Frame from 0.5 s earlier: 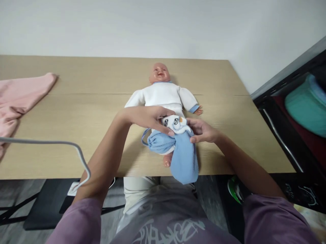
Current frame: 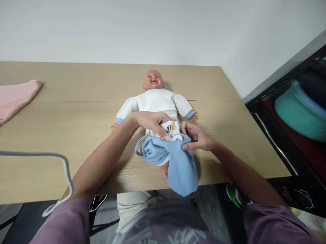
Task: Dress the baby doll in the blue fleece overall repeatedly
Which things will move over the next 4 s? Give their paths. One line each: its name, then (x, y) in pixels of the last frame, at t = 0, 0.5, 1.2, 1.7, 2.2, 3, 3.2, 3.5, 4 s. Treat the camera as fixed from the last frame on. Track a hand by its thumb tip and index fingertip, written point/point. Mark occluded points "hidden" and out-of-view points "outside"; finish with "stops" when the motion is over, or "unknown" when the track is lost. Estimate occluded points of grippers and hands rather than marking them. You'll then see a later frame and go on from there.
blue fleece overall: (172, 152) (173, 148) (176, 151) (174, 151) (173, 148) (174, 146) (173, 144) (174, 143) (171, 142)
left hand: (171, 144)/(171, 137) (170, 141)/(181, 130) (168, 158)/(174, 151) (157, 162)/(170, 152) (165, 151)/(177, 145) (168, 146)/(177, 144) (158, 151)/(176, 144) (167, 145)/(181, 142) (161, 153)/(176, 147)
right hand: (184, 152)/(182, 136) (191, 144)/(183, 134) (187, 142)/(198, 135) (194, 138)/(183, 129) (186, 155)/(175, 142) (194, 156)/(180, 148) unknown

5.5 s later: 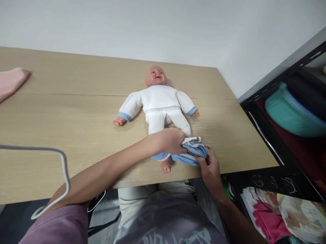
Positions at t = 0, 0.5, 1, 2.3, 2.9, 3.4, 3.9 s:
blue fleece overall: (186, 152) (187, 152) (186, 150) (174, 145) (171, 135) (166, 127) (166, 123)
right hand: (196, 155)/(195, 149) (192, 154)/(191, 149) (195, 151)/(192, 145) (189, 149)/(187, 139) (189, 121)/(189, 122) (176, 109)/(178, 111) (176, 101)/(178, 106)

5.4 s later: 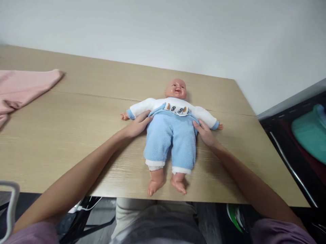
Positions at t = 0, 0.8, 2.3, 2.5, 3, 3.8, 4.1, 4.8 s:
baby doll in white outfit: (173, 125) (174, 127) (177, 129) (177, 127) (176, 127) (175, 128) (174, 129) (176, 132)
blue fleece overall: (172, 134) (174, 135) (178, 137) (177, 136) (176, 136) (173, 138) (173, 139) (173, 144)
right hand: (193, 121)/(190, 123) (192, 121)/(191, 123) (204, 116)/(195, 115) (203, 114)/(195, 116) (198, 113)/(204, 112) (150, 101)/(142, 96) (162, 103)/(154, 95) (160, 106)/(153, 105)

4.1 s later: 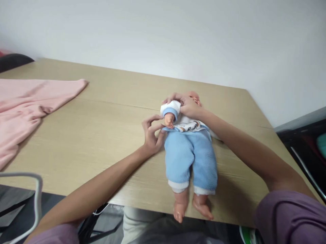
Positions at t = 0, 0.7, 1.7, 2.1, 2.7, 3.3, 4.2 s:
left hand: (164, 130)/(164, 126) (161, 128)/(161, 124) (174, 111)/(169, 113) (180, 110)/(177, 110) (179, 113)/(178, 112) (185, 116)/(184, 109) (217, 125)/(215, 123)
right hand: (177, 113)/(171, 106) (176, 116)/(168, 115) (181, 111)/(187, 114) (185, 110)/(191, 113) (191, 122)/(194, 120) (220, 141)/(222, 130) (209, 138)/(208, 129)

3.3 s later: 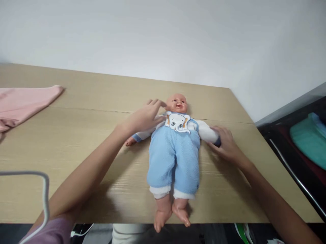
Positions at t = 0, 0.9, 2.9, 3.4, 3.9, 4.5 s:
left hand: (169, 118)/(168, 111) (199, 126)/(198, 123) (180, 117)/(184, 108) (189, 119)/(190, 115) (200, 135)/(192, 132) (202, 133)/(203, 124)
right hand: (206, 140)/(207, 129) (194, 138)/(192, 130) (193, 129)/(191, 120) (207, 133)/(204, 124) (199, 136)/(196, 137) (208, 137)/(207, 125)

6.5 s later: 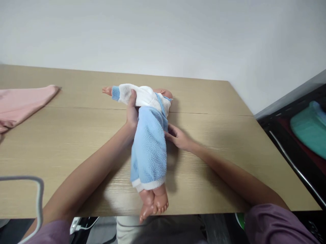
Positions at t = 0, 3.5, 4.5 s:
baby doll in white outfit: (152, 129) (163, 132) (172, 137)
blue fleece overall: (150, 142) (160, 146) (169, 147)
right hand: (162, 132)/(160, 130) (199, 137)/(199, 137) (205, 130)/(202, 123)

